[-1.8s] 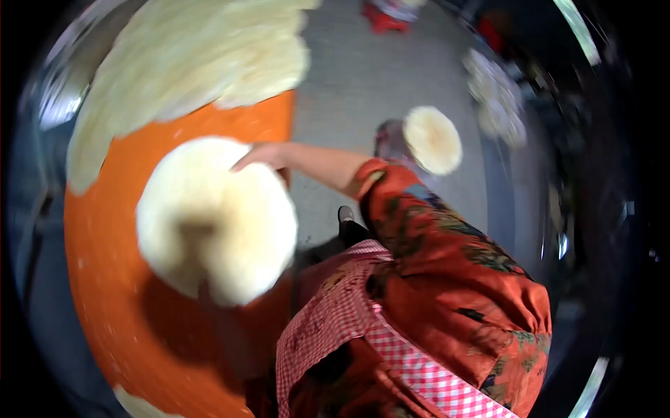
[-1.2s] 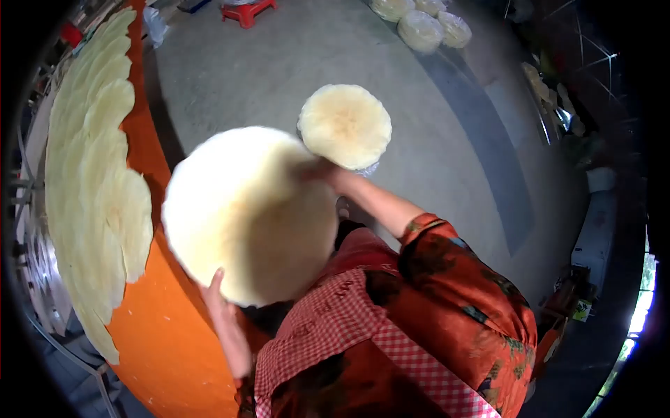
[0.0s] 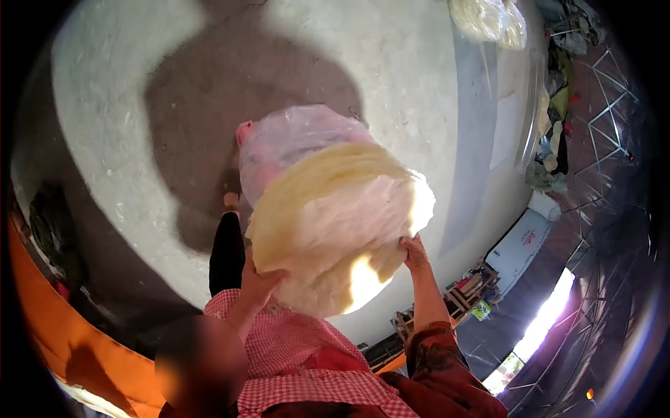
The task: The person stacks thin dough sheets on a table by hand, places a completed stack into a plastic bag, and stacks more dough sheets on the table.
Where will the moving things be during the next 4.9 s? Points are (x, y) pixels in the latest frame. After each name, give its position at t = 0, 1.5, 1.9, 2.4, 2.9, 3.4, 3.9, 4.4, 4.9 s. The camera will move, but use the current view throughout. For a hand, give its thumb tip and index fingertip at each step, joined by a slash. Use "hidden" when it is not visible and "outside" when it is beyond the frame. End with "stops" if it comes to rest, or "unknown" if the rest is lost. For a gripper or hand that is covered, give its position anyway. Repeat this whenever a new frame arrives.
left hand: (289, 272)/(271, 243) (332, 322)/(336, 309) (244, 262)/(259, 244) (241, 273)/(265, 251) (248, 269)/(258, 248) (258, 299)/(240, 280) (275, 372)/(268, 369) (340, 366)/(344, 360) (308, 332)/(311, 318)
right hand: (400, 240)/(399, 223) (390, 199)/(403, 172) (416, 222)/(400, 219) (411, 220)/(396, 213) (428, 220)/(405, 214) (435, 233)/(439, 223) (237, 318)/(242, 281) (230, 290)/(219, 263) (355, 195)/(370, 157)

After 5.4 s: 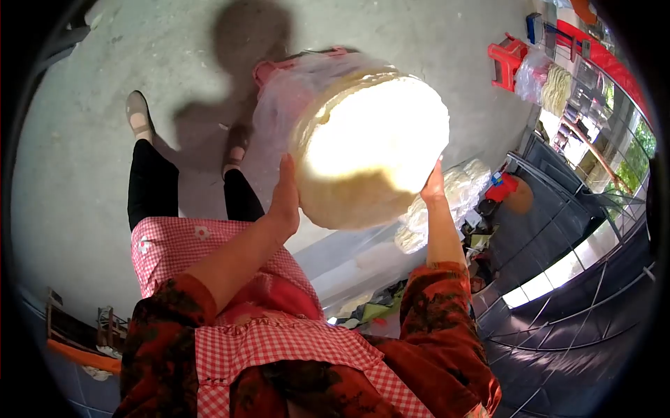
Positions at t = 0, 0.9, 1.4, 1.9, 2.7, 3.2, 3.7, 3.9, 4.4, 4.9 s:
stack of round dough sheets: (373, 153) (349, 179) stops
left hand: (283, 156)/(304, 158) (150, 255)/(154, 247) (48, 314)/(48, 308) unknown
right hand: (441, 155)/(421, 150) (187, 276)/(194, 258) unknown

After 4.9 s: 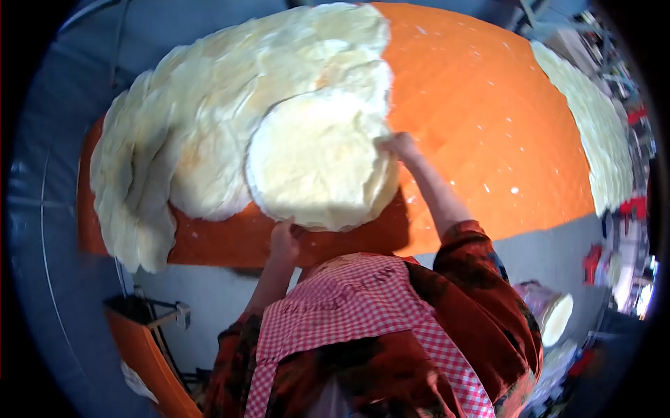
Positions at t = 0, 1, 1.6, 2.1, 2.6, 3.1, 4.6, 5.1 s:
bunch of pale dough sheets: (319, 160) (417, 168) (417, 168) hidden hidden hidden hidden hidden
dough sheet with browned spot: (207, 169) (214, 160) (267, 152) (377, 167) stops
thin round dough sheets: hidden hidden hidden (221, 97) (236, 79) (245, 71) (335, 29) (314, 38)
left hand: (294, 221)/(296, 218) (198, 220)/(191, 214) (198, 222)/(192, 218) (207, 167)/(201, 160) (213, 163)/(211, 160) (213, 162)/(211, 160) (228, 116)/(224, 116) unknown
right hand: (379, 145)/(387, 148) (247, 151)/(255, 143) (268, 126)/(289, 118) (288, 109)/(294, 104) (273, 71)/(277, 70) (280, 57)/(287, 58) (378, 32)/(386, 31) unknown

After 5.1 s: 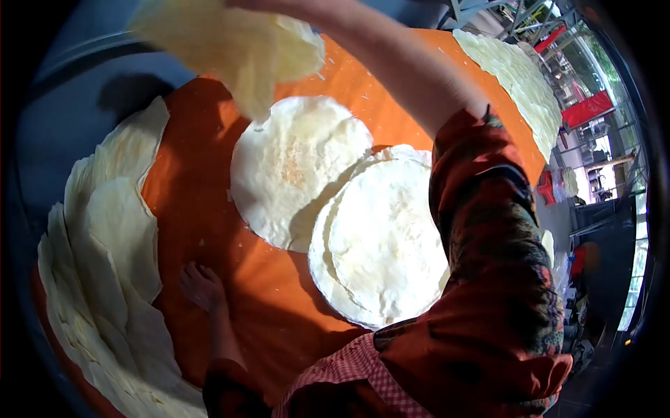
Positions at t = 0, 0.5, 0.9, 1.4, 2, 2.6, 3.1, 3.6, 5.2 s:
thin round dough sheets: (271, 118) (262, 169) (300, 177) (351, 209) (413, 250) (425, 248) (396, 267) (381, 275) (404, 181)

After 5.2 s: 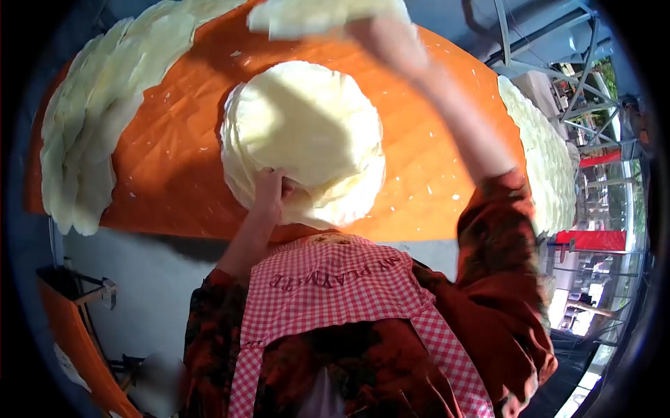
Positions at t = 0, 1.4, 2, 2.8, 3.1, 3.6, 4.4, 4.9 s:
thin round dough sheets: (327, 17) (304, 115) (307, 120) (301, 120) (300, 121) (397, 29) (304, 65) (304, 100)
left hand: (285, 168)/(285, 171) (254, 157)/(250, 152) (266, 170)/(264, 168) (274, 164)/(277, 160) (275, 161)/(277, 158) (285, 167)/(280, 161) (254, 162)/(245, 154) (249, 138)/(241, 124)
right hand: (357, 34)/(358, 34) (325, 153)/(322, 151) (312, 159)/(308, 156) (296, 163)/(300, 162) (285, 171)/(291, 156) outside (352, 88)/(342, 79) (344, 123)/(336, 120)

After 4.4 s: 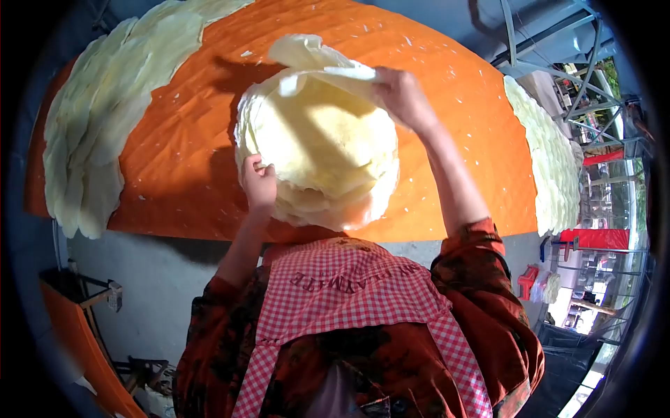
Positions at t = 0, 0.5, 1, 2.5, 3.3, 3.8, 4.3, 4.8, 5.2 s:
thin round dough sheets: (322, 67) (320, 102) (319, 116) (391, 69) (316, 113) (360, 72) (316, 106) (318, 109) (316, 112)
left hand: (271, 164)/(261, 156) (264, 140)/(256, 125) (269, 155)/(260, 152) (285, 165)/(281, 160) (286, 165)/(288, 161) (267, 153)/(260, 146) (270, 145)/(260, 142) (281, 160)/(273, 157) (285, 161)/(279, 166)
right hand: (374, 92)/(363, 83) (362, 126)/(354, 123) (331, 157)/(325, 153) (430, 47)/(426, 42) (317, 156)/(313, 147) (379, 63)/(369, 57) (321, 143)/(323, 136) (317, 147)/(313, 139) (312, 160)/(309, 152)

